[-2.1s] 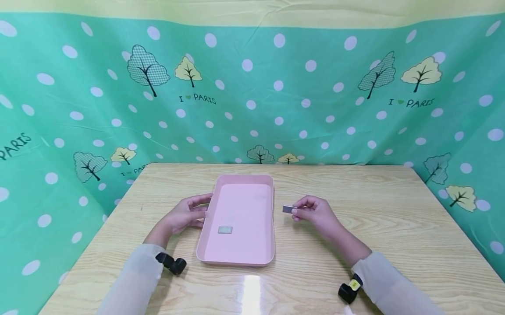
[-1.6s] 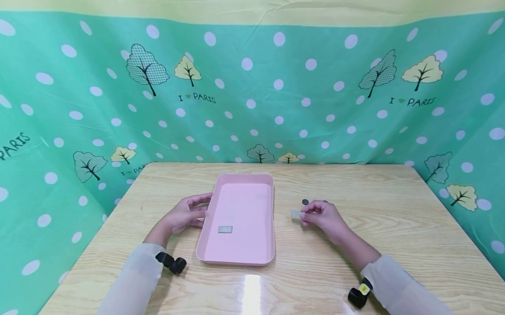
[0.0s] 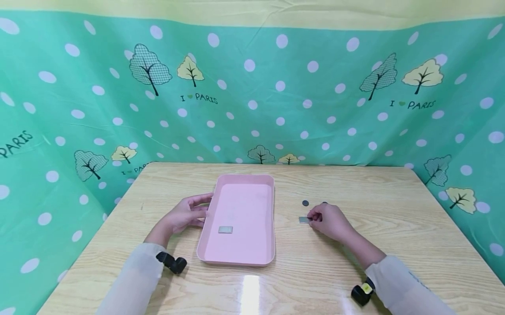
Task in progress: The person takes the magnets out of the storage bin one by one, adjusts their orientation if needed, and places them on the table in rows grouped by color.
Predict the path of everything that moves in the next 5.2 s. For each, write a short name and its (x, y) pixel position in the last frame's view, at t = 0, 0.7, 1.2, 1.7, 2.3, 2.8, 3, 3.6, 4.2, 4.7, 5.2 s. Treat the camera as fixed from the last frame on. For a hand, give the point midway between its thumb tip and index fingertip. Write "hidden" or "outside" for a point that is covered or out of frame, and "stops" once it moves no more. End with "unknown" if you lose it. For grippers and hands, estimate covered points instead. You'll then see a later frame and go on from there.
right hand: (308, 223) (303, 215) (287, 209) (272, 213) (254, 211) (242, 209) (236, 208) (225, 210) (222, 227) (222, 232) (228, 229)

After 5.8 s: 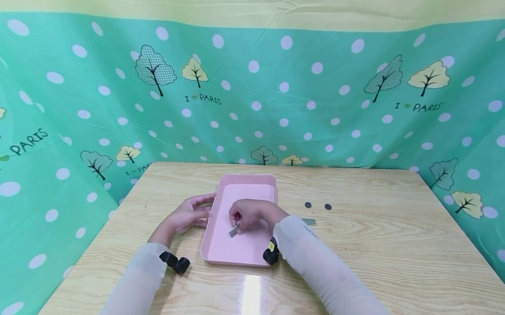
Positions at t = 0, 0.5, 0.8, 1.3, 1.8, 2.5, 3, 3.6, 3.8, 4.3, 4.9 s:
silver rectangular magnet: (234, 230) (234, 225) (233, 220) (234, 218) (241, 210) (261, 206) (276, 204) (292, 205) (298, 204) (317, 207) (338, 214)
right hand: (234, 232) (235, 228) (234, 223) (235, 220) (241, 214) (261, 207) (277, 205) (293, 206) (300, 205) (320, 208) (340, 214)

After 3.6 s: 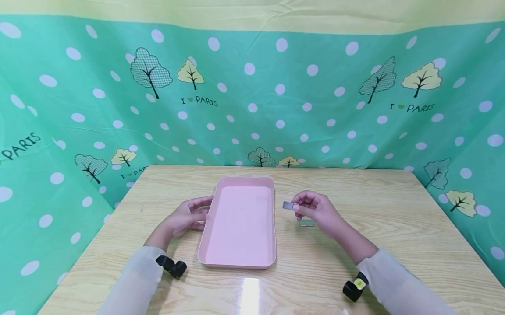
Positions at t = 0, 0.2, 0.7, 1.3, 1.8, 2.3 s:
silver rectangular magnet: (290, 206) (295, 205) (314, 207) (335, 214) (337, 222) (339, 224)
right hand: (291, 207) (297, 206) (317, 208) (337, 214) (339, 222) (341, 228)

